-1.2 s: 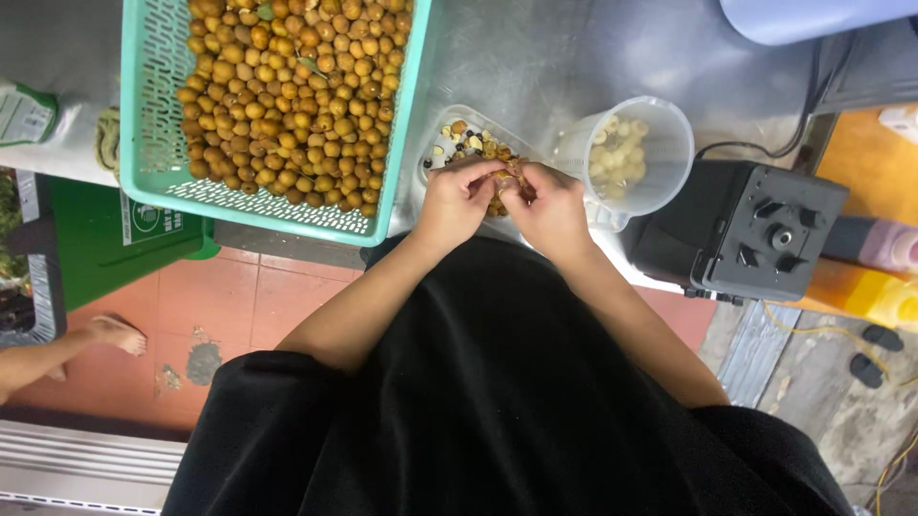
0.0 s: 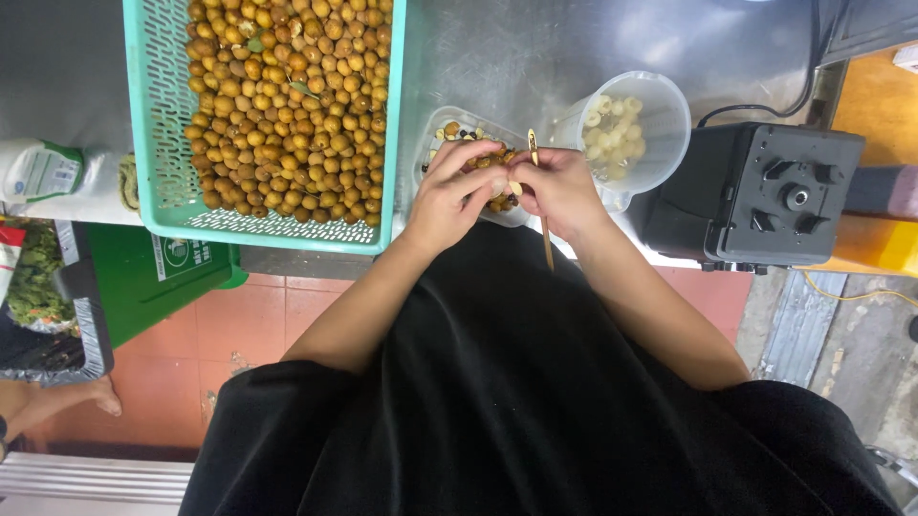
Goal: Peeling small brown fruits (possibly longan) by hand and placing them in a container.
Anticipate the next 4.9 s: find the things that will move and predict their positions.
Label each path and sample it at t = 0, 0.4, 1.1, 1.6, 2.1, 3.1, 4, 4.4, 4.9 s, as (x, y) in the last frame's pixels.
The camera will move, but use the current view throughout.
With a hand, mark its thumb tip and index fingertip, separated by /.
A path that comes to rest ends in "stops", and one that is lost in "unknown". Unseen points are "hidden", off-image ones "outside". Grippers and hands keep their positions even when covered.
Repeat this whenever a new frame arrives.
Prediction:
thin gold metal pitting tool: (541, 201) (525, 180) (536, 209) (558, 218) (545, 207) (508, 175) (499, 176) stops
longan fruit: (498, 183) (471, 162) (486, 175) (523, 182) hidden hidden hidden hidden hidden
left hand: (493, 185)/(505, 167) (469, 165)/(471, 150) (480, 177)/(488, 160) (506, 191)/(503, 164) (351, 156)/(351, 148) (487, 177)/(489, 142) (487, 175)/(491, 146) (486, 182)/(487, 154) (482, 178)/(484, 151)
right hand: (514, 172)/(510, 171) (508, 181)/(508, 176) (513, 181)/(505, 176) (527, 189)/(527, 179) (651, 139)/(658, 135) (502, 176)/(505, 167) (500, 181)/(502, 169) stops

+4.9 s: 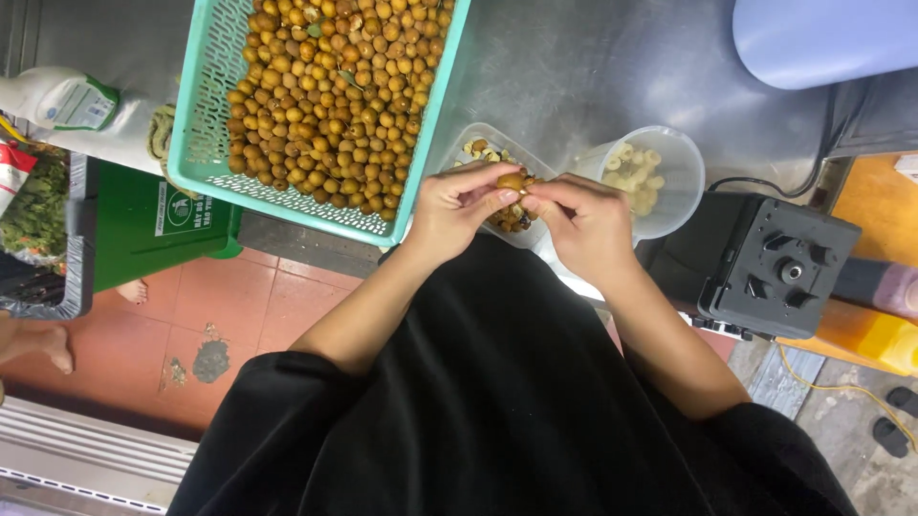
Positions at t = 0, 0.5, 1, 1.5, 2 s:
left hand: (512, 194)/(517, 168) (511, 196)/(516, 166) (520, 207)/(526, 178) (509, 197)/(522, 179) (493, 189)/(508, 173)
right hand: (527, 197)/(529, 186) (529, 196)/(531, 188) (533, 206)/(534, 220) (526, 204)/(524, 217) (536, 205)/(533, 207)

